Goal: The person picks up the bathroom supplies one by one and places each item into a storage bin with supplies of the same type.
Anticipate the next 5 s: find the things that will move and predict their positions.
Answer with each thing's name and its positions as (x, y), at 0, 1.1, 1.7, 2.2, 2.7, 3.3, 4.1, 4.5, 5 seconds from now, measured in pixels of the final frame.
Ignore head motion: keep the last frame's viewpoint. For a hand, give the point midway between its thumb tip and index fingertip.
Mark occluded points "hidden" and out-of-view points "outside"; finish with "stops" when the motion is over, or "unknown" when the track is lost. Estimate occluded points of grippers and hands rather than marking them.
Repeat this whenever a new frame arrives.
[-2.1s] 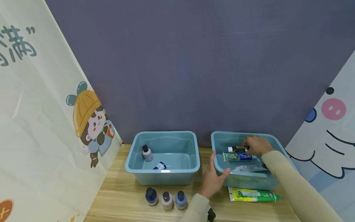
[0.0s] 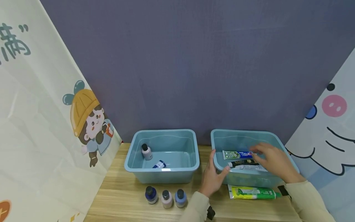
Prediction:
right hand: (254, 155) (262, 185) (259, 196) (257, 199) (257, 199) (257, 199) (257, 202) stops

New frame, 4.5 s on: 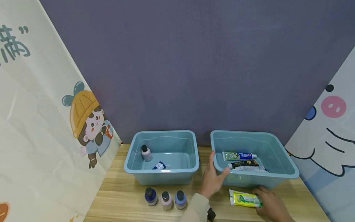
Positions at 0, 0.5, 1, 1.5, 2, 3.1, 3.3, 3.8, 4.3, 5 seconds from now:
yellow-green toothpaste tube: (253, 200) (253, 201) (253, 199) (254, 197) (254, 196) (253, 193) (254, 192) (254, 188) (256, 184) (257, 177)
right hand: (257, 205) (257, 205) (258, 205) (259, 202) (260, 201) (259, 198) (259, 197) (261, 193) (264, 189) (266, 181)

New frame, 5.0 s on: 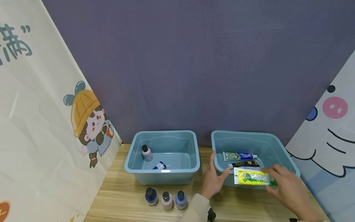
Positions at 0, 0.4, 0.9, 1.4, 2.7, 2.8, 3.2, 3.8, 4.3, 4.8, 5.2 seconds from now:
yellow-green toothpaste tube: (258, 178) (258, 174) (256, 169) (254, 166) (250, 154) (250, 154) (250, 152) (249, 150) (246, 149) stops
right hand: (267, 181) (266, 176) (264, 171) (263, 166) (258, 155) (258, 155) (257, 152) (255, 150) (254, 150) stops

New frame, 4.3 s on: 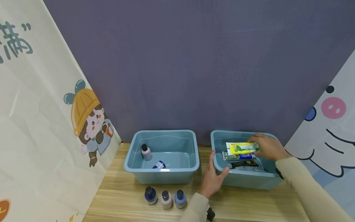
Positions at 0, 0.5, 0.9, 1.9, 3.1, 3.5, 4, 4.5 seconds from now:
yellow-green toothpaste tube: (246, 148) (244, 149) (244, 150) (244, 159) stops
left hand: (223, 160) (223, 160) (223, 160) (223, 160) (221, 162) (219, 172) (220, 200) (194, 195)
right hand: (253, 150) (252, 152) (251, 152) (252, 146) (247, 150) (233, 155) (213, 164) (200, 164)

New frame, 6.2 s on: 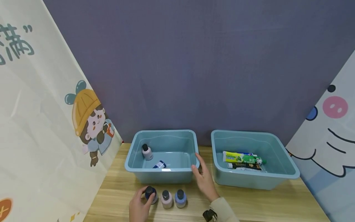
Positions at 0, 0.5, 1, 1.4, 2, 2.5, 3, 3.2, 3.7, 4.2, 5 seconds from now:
dark blue bottle with black cap: (151, 195) (151, 195) (151, 195) (147, 192) (146, 187) (144, 183) (143, 182) (142, 181) (142, 177) (141, 173) (142, 163)
left hand: (152, 192) (153, 192) (151, 192) (147, 188) (146, 183) (145, 178) (142, 176) (142, 175) (142, 171) (140, 167) (143, 159)

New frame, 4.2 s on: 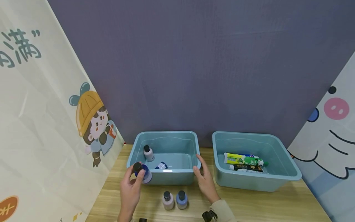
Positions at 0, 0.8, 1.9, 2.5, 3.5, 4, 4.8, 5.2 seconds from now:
dark blue bottle with black cap: (143, 173) (144, 163) (148, 152) (151, 149) (154, 148) (154, 146) (157, 147) (157, 148)
left hand: (142, 168) (144, 159) (150, 149) (154, 145) (156, 142) (156, 140) (158, 142) (158, 144)

